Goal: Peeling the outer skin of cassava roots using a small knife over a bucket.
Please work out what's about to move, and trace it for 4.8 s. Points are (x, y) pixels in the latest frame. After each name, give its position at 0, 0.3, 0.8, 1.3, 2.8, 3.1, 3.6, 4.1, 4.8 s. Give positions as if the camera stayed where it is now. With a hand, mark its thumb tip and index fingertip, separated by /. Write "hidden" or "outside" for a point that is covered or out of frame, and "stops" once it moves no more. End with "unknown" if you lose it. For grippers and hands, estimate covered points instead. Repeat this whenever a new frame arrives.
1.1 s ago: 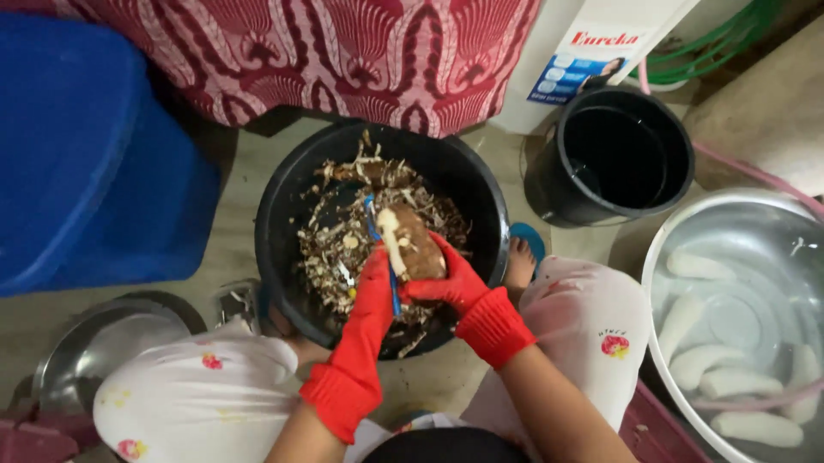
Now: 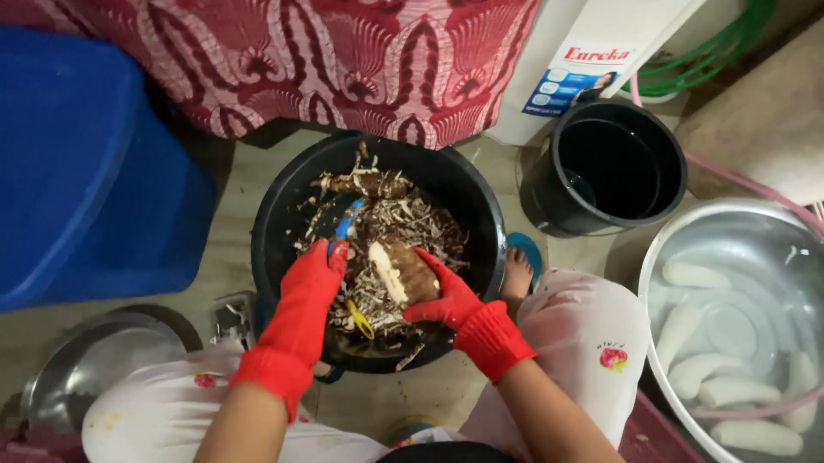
partly peeled brown cassava root: (402, 273) (411, 254) (415, 265) (412, 264) (409, 254) (420, 247) (417, 260) stops
blue peeler knife: (342, 231) (407, 283) (414, 293) (407, 273) (365, 223) (410, 273) (390, 249) (374, 243) (377, 237)
left hand: (349, 247)/(333, 241) (397, 300)/(388, 281) (399, 297)/(389, 293) (398, 285)/(387, 284) (374, 241)/(373, 245) (395, 288)/(394, 272) (384, 263)/(375, 252) (371, 260)/(361, 255) (373, 257)/(363, 246)
right hand: (400, 316)/(417, 247) (410, 301)/(431, 246) (407, 310)/(429, 248) (404, 313)/(428, 245) (392, 298)/(418, 239) (401, 294)/(429, 242) (401, 304)/(425, 243) (406, 308)/(424, 242) (399, 308)/(424, 252)

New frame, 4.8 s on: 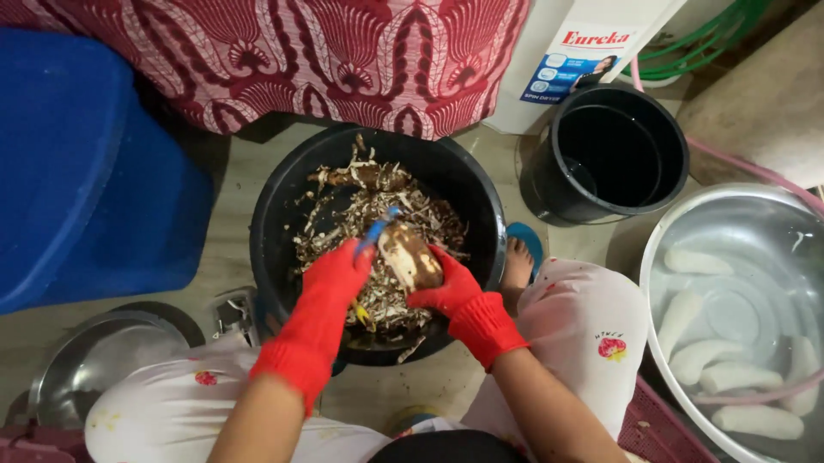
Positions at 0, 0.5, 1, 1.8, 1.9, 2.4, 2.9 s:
blue peeler knife: (373, 233) (378, 238) (388, 249) (399, 255) (411, 272) (412, 271) (400, 254)
left hand: (370, 253)/(359, 242) (373, 259)/(362, 254) (384, 267)/(373, 264) (396, 277)/(391, 260) (397, 292)/(399, 269) (388, 284)/(392, 268) (389, 275)/(377, 280)

